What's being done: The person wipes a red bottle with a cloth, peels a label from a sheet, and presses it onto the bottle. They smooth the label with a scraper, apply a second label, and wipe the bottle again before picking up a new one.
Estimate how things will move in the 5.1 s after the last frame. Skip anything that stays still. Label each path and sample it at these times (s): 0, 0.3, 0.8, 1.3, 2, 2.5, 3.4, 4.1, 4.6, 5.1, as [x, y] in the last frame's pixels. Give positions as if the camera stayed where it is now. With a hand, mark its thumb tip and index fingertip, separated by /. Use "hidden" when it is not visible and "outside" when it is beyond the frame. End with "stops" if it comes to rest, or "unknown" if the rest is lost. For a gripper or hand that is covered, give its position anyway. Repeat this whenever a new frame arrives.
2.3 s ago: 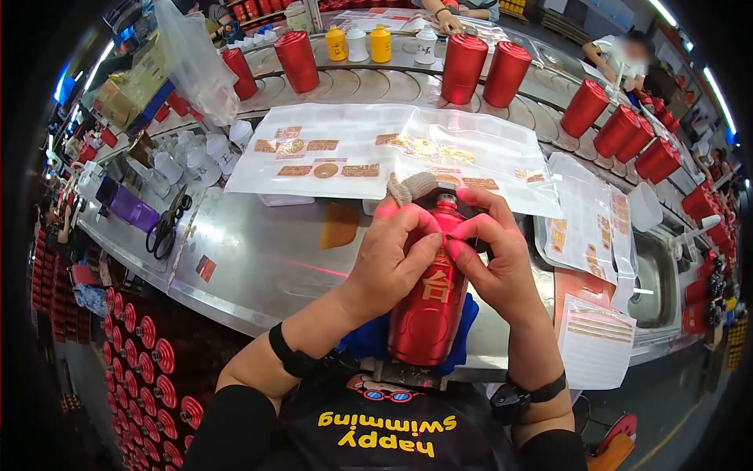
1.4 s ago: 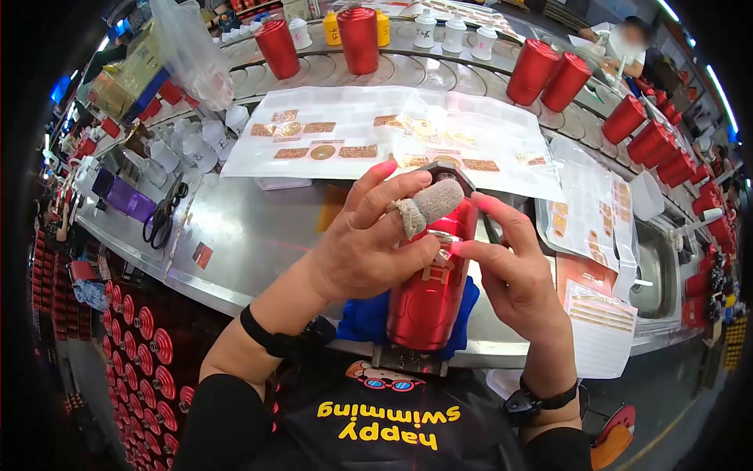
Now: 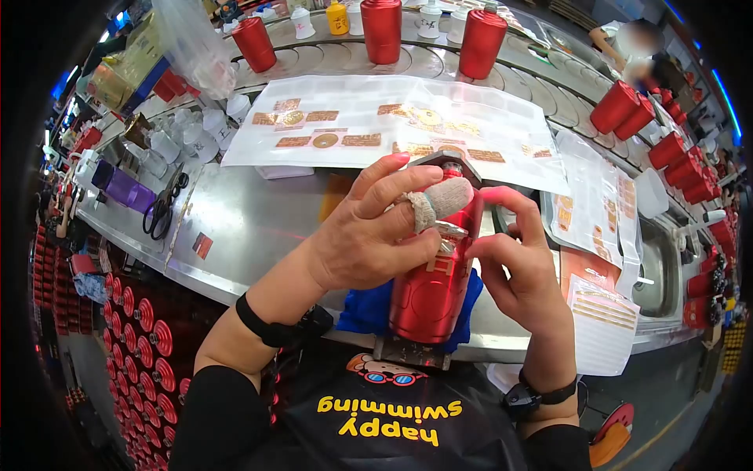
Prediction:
green scraper card: hidden hidden hidden hidden hidden [519, 223] [511, 234] [495, 257] [499, 265] [509, 282]
gold Chinese character label: [444, 251] [445, 248] [447, 242] [446, 238] [450, 232] stops
left hand: [422, 242]/[423, 239] [431, 224]/[434, 211] [442, 196]/[431, 195] [438, 194]/[429, 190] [444, 213]/[423, 172] [455, 219]/[430, 174] [446, 205]/[427, 170] [437, 238]/[414, 179] [443, 260]/[410, 185] [433, 245]/[412, 185]
right hand: [481, 264]/[470, 249] [463, 252]/[468, 226] [463, 212]/[470, 200] [477, 212]/[480, 190] [476, 248]/[482, 206] [511, 213]/[513, 177] [512, 220]/[509, 191] [485, 278]/[462, 246] [489, 288]/[468, 256] [507, 276]/[508, 241]

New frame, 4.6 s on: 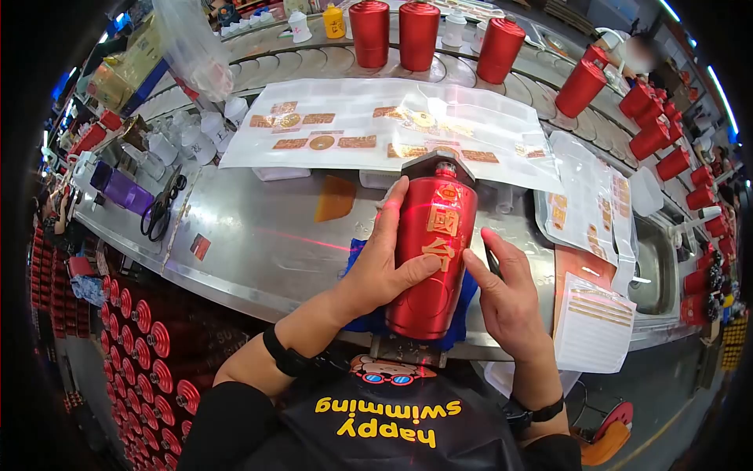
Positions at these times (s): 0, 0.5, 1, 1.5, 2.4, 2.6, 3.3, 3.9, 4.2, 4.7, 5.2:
green scraper card: [493, 261] [503, 278] [488, 286] [482, 279] [482, 297] [485, 294] [478, 289] [493, 289] [499, 288] [501, 289] [485, 247]
left hand: [437, 256]/[404, 184] [427, 241]/[407, 184] [437, 233]/[409, 178] [449, 236]/[407, 169] [451, 260]/[409, 172] [453, 284]/[414, 187] [448, 300]/[444, 255] [456, 316]/[458, 260] [459, 348]/[475, 293] [462, 279]/[472, 231] [419, 258]/[402, 203]
right hand: [483, 285]/[462, 252] [501, 272]/[501, 238] [487, 267]/[486, 255] [481, 256]/[478, 242] [482, 277]/[476, 264] [487, 272]/[482, 261] [485, 264]/[479, 253] [499, 265]/[495, 252] [505, 264]/[503, 251] [505, 266]/[506, 255] [493, 240]/[491, 209]

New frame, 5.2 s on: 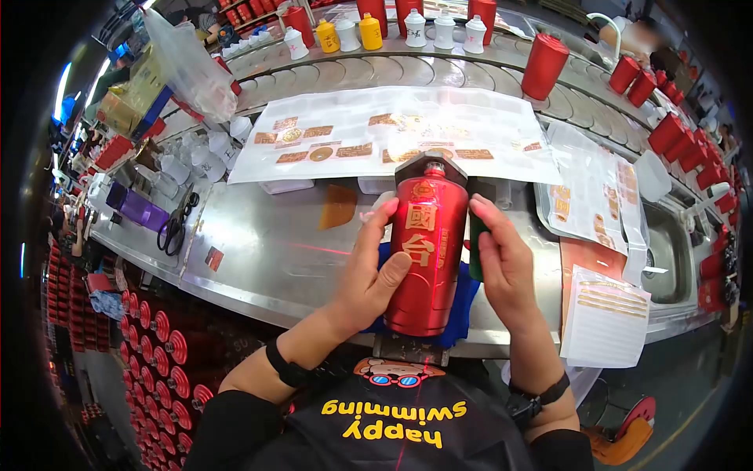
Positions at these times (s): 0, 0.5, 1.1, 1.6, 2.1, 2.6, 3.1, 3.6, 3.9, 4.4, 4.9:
green scraper card: [475, 241] [494, 236] [487, 184] [421, 258] [434, 197] [425, 312] [514, 267] hidden hidden hidden hidden
gold label strip with round medallion: [419, 124] [419, 124] [419, 124] [419, 124] [419, 124] [419, 124] [419, 124] [419, 124] [426, 116] [450, 104] [376, 123]
left hand: [406, 255]/[391, 204] [419, 330]/[386, 222] [427, 283]/[429, 204] [415, 335]/[392, 249] [416, 336]/[397, 255] [413, 333]/[390, 250] [444, 275]/[463, 229] [413, 285]/[433, 230] [407, 285]/[424, 233] [404, 282]/[422, 231] [383, 134]/[381, 89]
right hand: [483, 234]/[478, 203] [494, 222]/[506, 188] [476, 163]/[481, 141] [422, 248]/[416, 227] [454, 207]/[445, 194] [433, 310]/[426, 290] [519, 252]/[521, 247] [496, 143]/[479, 130] [477, 112]/[464, 112] [476, 92]/[479, 86] [419, 76]/[438, 66]

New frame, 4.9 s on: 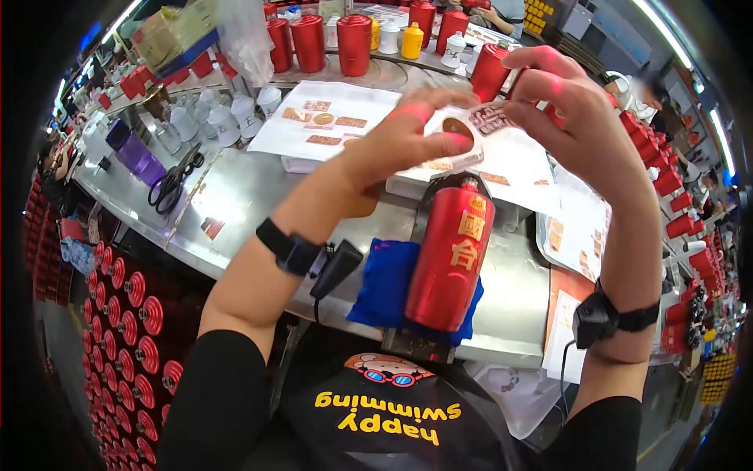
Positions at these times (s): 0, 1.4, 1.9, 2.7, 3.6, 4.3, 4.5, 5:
green scraper card: hidden [529, 304] [541, 299] [537, 305] [531, 296] [545, 304] [561, 294] [533, 325]
gold label strip with round medallion: [461, 133] [460, 314] [471, 308] [464, 311] [460, 294] [465, 304] [472, 287] [447, 322]
left hand: [459, 144]/[461, 104] [424, 294]/[410, 300] [433, 297]/[451, 268] [431, 318]/[430, 286] [419, 312]/[416, 284] [437, 280]/[445, 264] [433, 263]/[435, 251] [416, 306]/[413, 286]
right hand: [516, 111]/[530, 109] [509, 314]/[515, 320] [523, 313]/[528, 320] [517, 314]/[524, 323] [512, 304]/[516, 311] [515, 316]/[524, 317] [523, 305]/[537, 305] [504, 338]/[506, 333]

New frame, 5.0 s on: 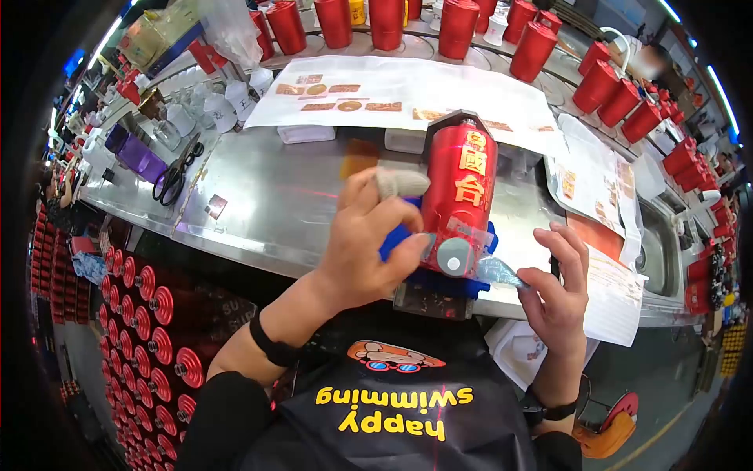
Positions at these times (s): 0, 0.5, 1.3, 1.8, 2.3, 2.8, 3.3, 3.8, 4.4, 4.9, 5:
green scraper card: [555, 266] [558, 261] [576, 257] [540, 248] [539, 246] [533, 249] [531, 250] [529, 252] [531, 245] hidden hidden
gold label strip with round medallion: [455, 256] [456, 255] [468, 270] [457, 234] [464, 229] stops
left hand: [422, 248]/[416, 224] [414, 223]/[408, 195] [433, 263]/[430, 259] [430, 222]/[416, 232] [436, 220]/[419, 225] [435, 221]/[420, 227] [433, 222]/[420, 228] [433, 220]/[420, 226] [428, 214]/[418, 203] [437, 241]/[419, 181] [436, 243]/[419, 182]
right hand: [525, 284]/[526, 276] [527, 284]/[530, 276] [542, 276]/[557, 278] [514, 240]/[521, 251] [514, 238]/[519, 247] [507, 240]/[511, 249] [505, 240]/[511, 248] [504, 241]/[509, 249] [514, 236]/[514, 223] [472, 254]/[493, 201] [472, 253]/[493, 201]

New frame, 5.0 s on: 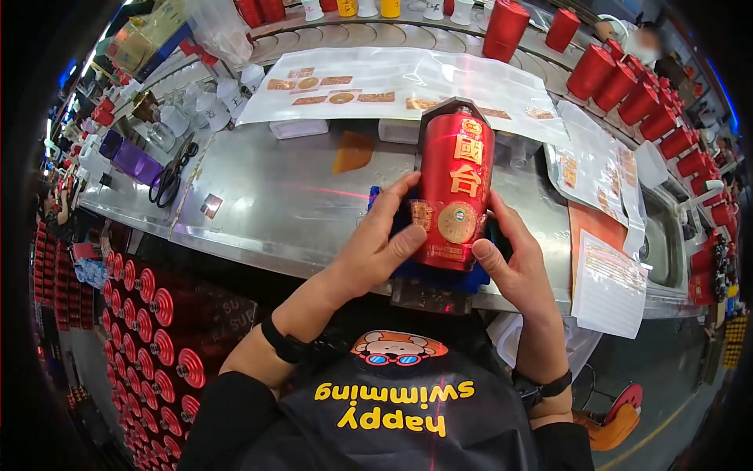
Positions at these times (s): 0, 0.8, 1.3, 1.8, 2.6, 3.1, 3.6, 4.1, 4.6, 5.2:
green scraper card: hidden hidden hidden hidden hidden [480, 312] [471, 304] [510, 251] [503, 244] hidden
left hand: [431, 237]/[413, 173] [425, 238]/[414, 176] [423, 248]/[415, 180] [424, 256]/[414, 181] [427, 272]/[416, 184] [444, 272]/[422, 182] [445, 272]/[418, 186] [422, 258]/[424, 223] [417, 251]/[421, 250] [426, 226]/[417, 174]
right hand: [469, 247]/[491, 191] [463, 253]/[490, 191] [462, 253]/[489, 192] [462, 254]/[489, 193] [474, 246]/[498, 192] [487, 307]/[479, 279] [478, 299]/[476, 261] [518, 269]/[502, 243] [507, 270]/[485, 245] [497, 267]/[484, 230]

